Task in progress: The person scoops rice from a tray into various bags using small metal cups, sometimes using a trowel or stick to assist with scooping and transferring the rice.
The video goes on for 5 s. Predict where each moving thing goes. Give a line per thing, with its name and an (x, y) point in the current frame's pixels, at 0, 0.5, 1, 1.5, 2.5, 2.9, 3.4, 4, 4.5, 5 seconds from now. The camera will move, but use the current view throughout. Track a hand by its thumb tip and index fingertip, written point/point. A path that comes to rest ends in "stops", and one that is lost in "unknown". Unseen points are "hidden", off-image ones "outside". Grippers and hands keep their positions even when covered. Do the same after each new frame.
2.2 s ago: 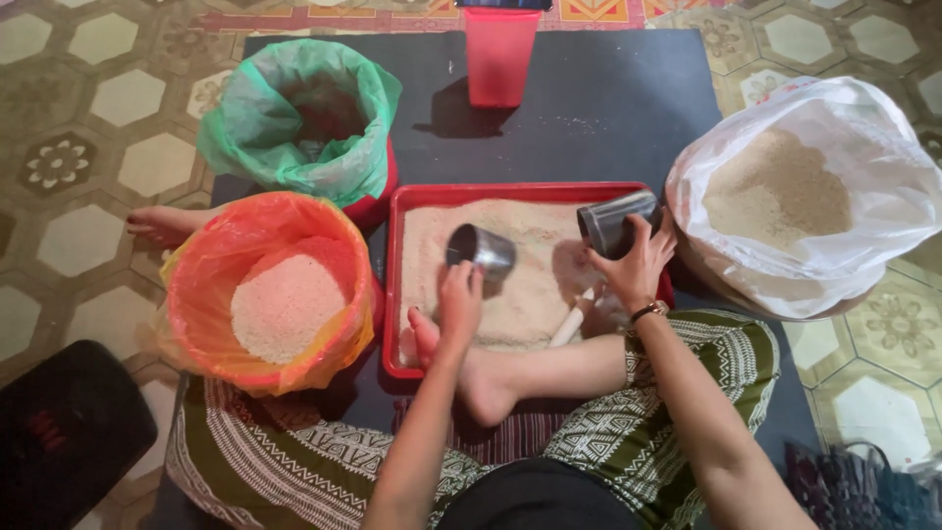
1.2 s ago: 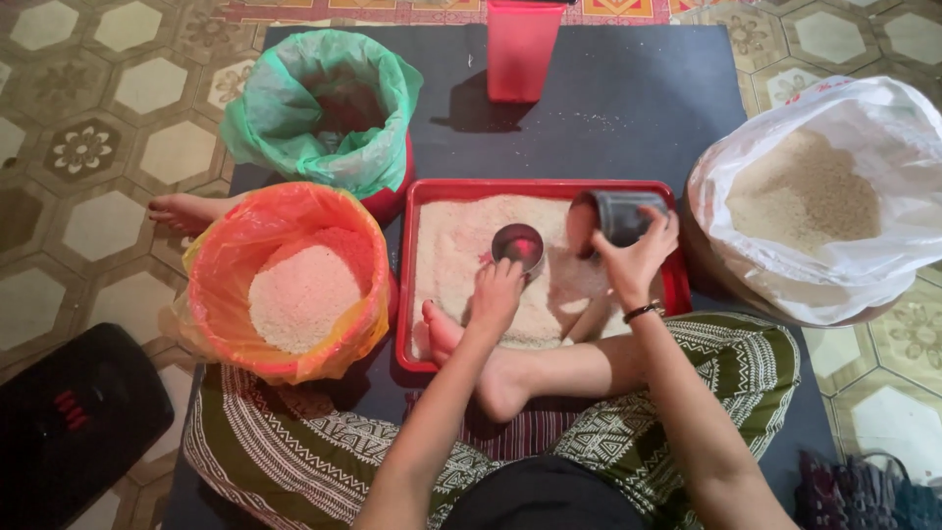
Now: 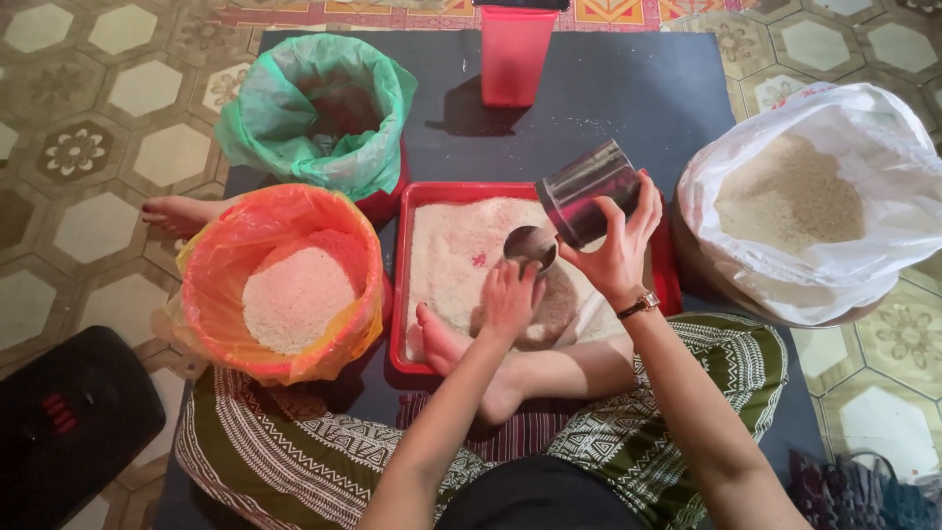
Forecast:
large steel cup: (587, 193) (603, 223) (609, 227) stops
white tube stick: (580, 319) (573, 315) (572, 313) (571, 311) (502, 279) (484, 254) (528, 230) (561, 249) (560, 295) (540, 305)
left hand: (546, 280)/(537, 264) (573, 317)/(556, 303) (590, 332)/(584, 307) (565, 306)/(564, 301) (481, 291)/(487, 272) (486, 273)/(473, 252) (508, 252)/(510, 227) (529, 264)/(537, 248) (534, 290)/(535, 264) (522, 284)/(521, 279)
right hand: (555, 231)/(595, 196) (577, 260)/(609, 225) (578, 260)/(614, 225) stops

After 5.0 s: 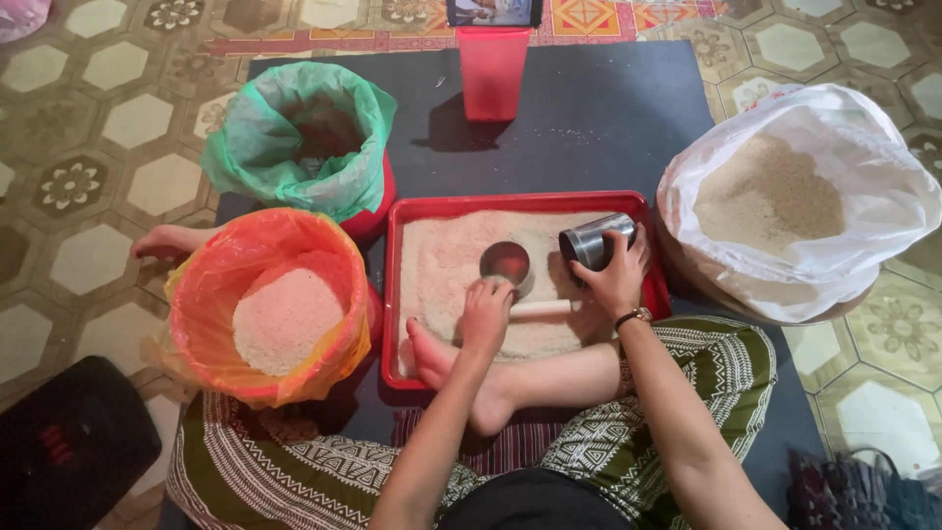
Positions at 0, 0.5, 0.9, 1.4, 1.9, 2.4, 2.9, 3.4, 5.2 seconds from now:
small steel cup with handle: (505, 268) (442, 238) (283, 248) (267, 259) (493, 239) (513, 262) stops
left hand: (515, 294)/(513, 289) (439, 277)/(435, 272) (279, 284)/(263, 283) (255, 291)/(273, 286) (513, 265)/(498, 269) (516, 270)/(504, 252) (583, 342)/(572, 264) (462, 280)/(489, 229) (483, 299)/(469, 265)
right hand: (569, 264)/(606, 233) (570, 263)/(608, 232) (571, 262)/(609, 233) (571, 263)/(609, 233) (569, 262)/(606, 231) (584, 276)/(618, 237) (587, 255)/(553, 249) (532, 289)/(520, 250) (570, 269)/(606, 242)

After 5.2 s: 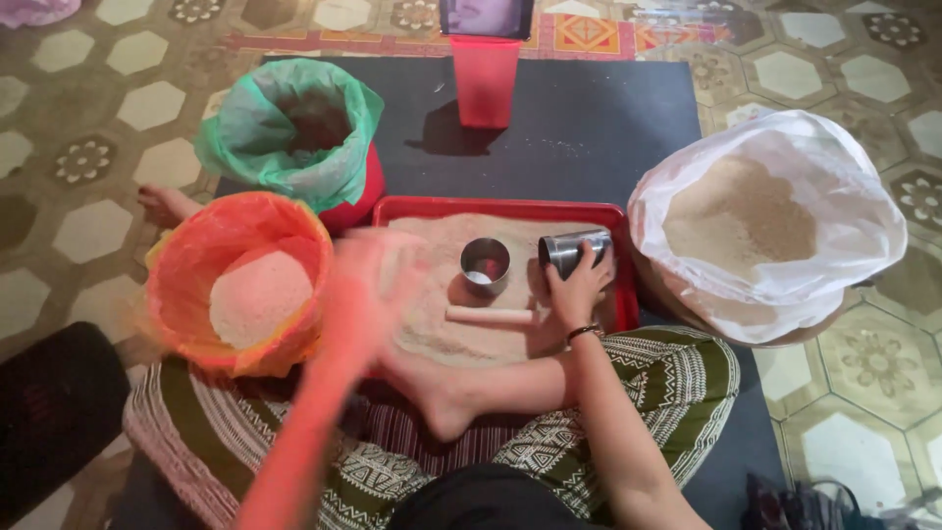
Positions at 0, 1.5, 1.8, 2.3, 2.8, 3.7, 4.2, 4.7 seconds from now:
large steel cup: (575, 253) (589, 238) (592, 235) (580, 229) stops
bucket lined with orange bag: (240, 283) (240, 283) (240, 283) (240, 283) (240, 283) (264, 210) stops
red bucket lined with green bag: (291, 138) (291, 138) (291, 138) (291, 138) (291, 138) (291, 138) (321, 91) (331, 96)
left hand: (430, 279)/(418, 245) (215, 351)/(218, 335) (257, 379)/(264, 352) (305, 400)/(312, 394) (239, 362)/(250, 356) (236, 247)/(165, 254) (368, 132)/(356, 120) (358, 133)/(356, 139)
right hand: (545, 266)/(581, 242) (559, 260)/(596, 221) (564, 255)/(602, 217) (552, 252)/(592, 215) stops

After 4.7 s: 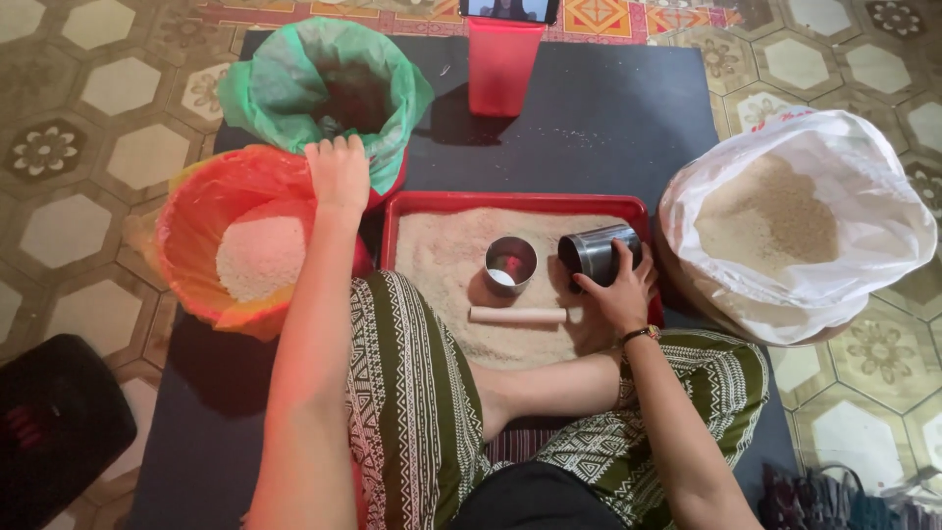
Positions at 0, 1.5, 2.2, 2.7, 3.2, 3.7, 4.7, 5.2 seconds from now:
small steel cup with handle: (509, 265) (509, 265) (509, 265) (502, 269) (480, 274) (474, 268) (475, 259) (479, 261)
bucket lined with orange bag: (247, 238) (217, 311) (211, 321) stops
red bucket lined with green bag: (325, 103) (290, 156) stops
left hand: (357, 146)/(354, 152) (323, 310)/(308, 266) (372, 199)/(351, 154) (492, 281)/(493, 280) (462, 280)/(460, 281) (423, 244)/(399, 242) (469, 266)/(446, 252) (468, 262)/(452, 252)
right hand: (572, 276)/(614, 239) (578, 276)/(623, 244) (581, 274)/(625, 241) (580, 279)/(628, 242) (575, 278)/(623, 241) (636, 295)/(664, 283) (654, 288)/(658, 276) (593, 258)/(650, 230)

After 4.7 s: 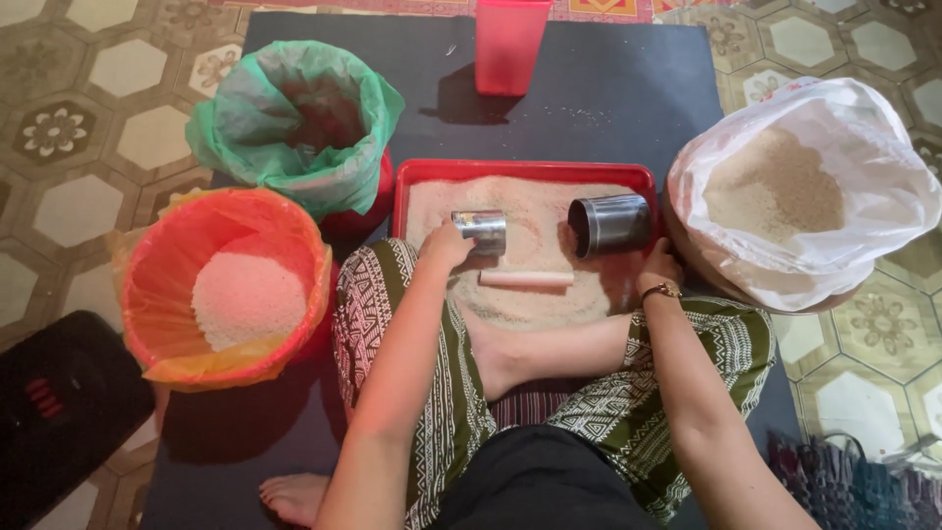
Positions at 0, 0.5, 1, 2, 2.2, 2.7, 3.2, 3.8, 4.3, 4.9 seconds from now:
small steel cup with handle: (478, 233) (482, 235) (495, 251) (524, 226) (518, 227) stops
large steel cup: (608, 225) (609, 226) (568, 227) (584, 193) (602, 228) (610, 230) stops
white tube stick: (525, 278) (525, 278) (525, 278) (525, 278) (525, 278) (533, 280) (543, 273) (487, 205) (495, 198) (545, 282)
left hand: (472, 239)/(450, 227) (471, 236)/(455, 227) (485, 250)/(480, 240) (530, 248)/(534, 248) (527, 243)/(529, 243) (515, 279)/(518, 267) (520, 278)/(518, 265) (473, 229)/(464, 219) (479, 221)/(472, 212) (519, 270)/(527, 255)
right hand: (656, 262)/(660, 250) (594, 227)/(651, 199) (546, 250)/(584, 205) (567, 237)/(587, 186) (581, 266)/(608, 216) (583, 257)/(622, 221) stops

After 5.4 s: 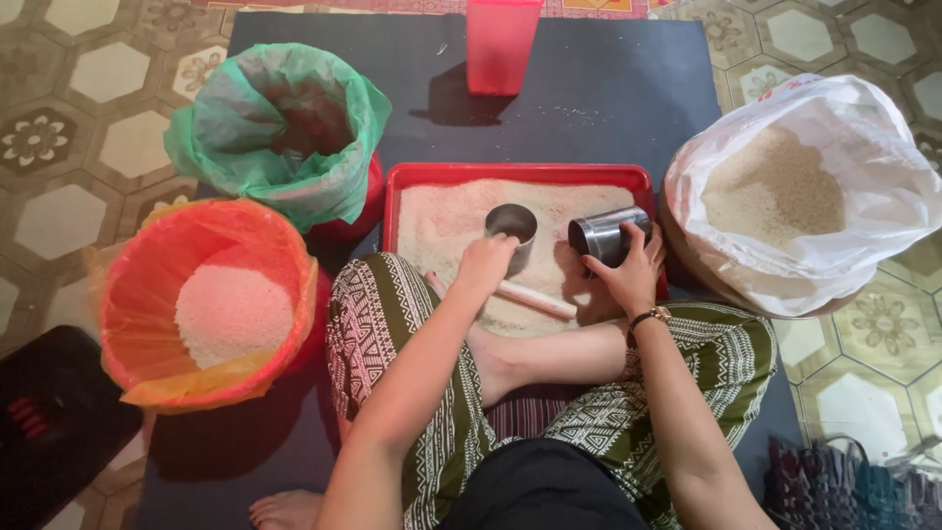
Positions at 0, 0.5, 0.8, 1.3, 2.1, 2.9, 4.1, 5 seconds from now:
small steel cup with handle: (511, 234) (455, 176) (280, 180) (194, 238) (470, 182) (470, 243) (468, 244) (497, 232)
large steel cup: (609, 236) (607, 235) (608, 235) (612, 235) (609, 238) (611, 236) (611, 237) (577, 234)
left hand: (512, 251)/(513, 251) (440, 215)/(438, 206) (289, 224)/(257, 216) (194, 283)/(224, 281) (450, 184)/(443, 178) (474, 254)/(472, 252) (475, 256)/(471, 251) (500, 238)/(499, 246)
right hand: (580, 259)/(623, 224) (579, 258)/(622, 224) (581, 258)/(624, 224) (584, 258)/(628, 223) (579, 262)/(622, 226) (584, 256)/(627, 223) (582, 256)/(626, 222) (563, 250)/(608, 219)

